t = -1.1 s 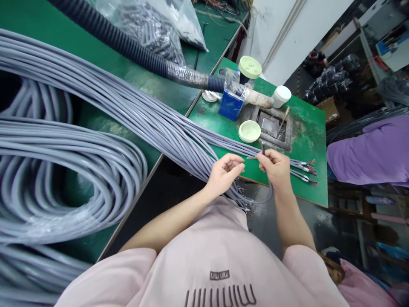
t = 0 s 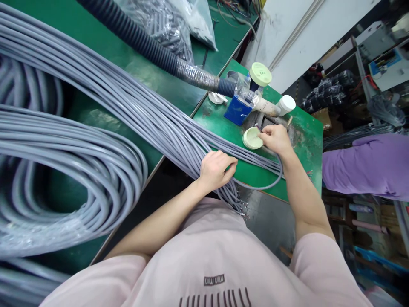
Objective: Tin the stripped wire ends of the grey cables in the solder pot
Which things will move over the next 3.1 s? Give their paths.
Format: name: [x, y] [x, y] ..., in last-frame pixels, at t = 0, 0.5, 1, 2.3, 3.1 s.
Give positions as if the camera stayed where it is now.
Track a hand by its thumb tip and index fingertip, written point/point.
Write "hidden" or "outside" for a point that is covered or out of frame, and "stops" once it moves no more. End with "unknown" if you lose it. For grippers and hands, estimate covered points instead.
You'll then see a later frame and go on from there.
grey cable with stripped wire ends: [279, 177] [285, 170] [283, 167] [277, 203] [273, 201]
left hand: [234, 164]/[237, 164] [234, 164]/[236, 164] [234, 164]/[236, 164] [261, 182]/[259, 178] [259, 174]/[255, 175]
right hand: [261, 134]/[263, 140] [277, 133]/[278, 136] [275, 133]/[275, 136] [265, 176]/[269, 187] [262, 171]/[263, 180]

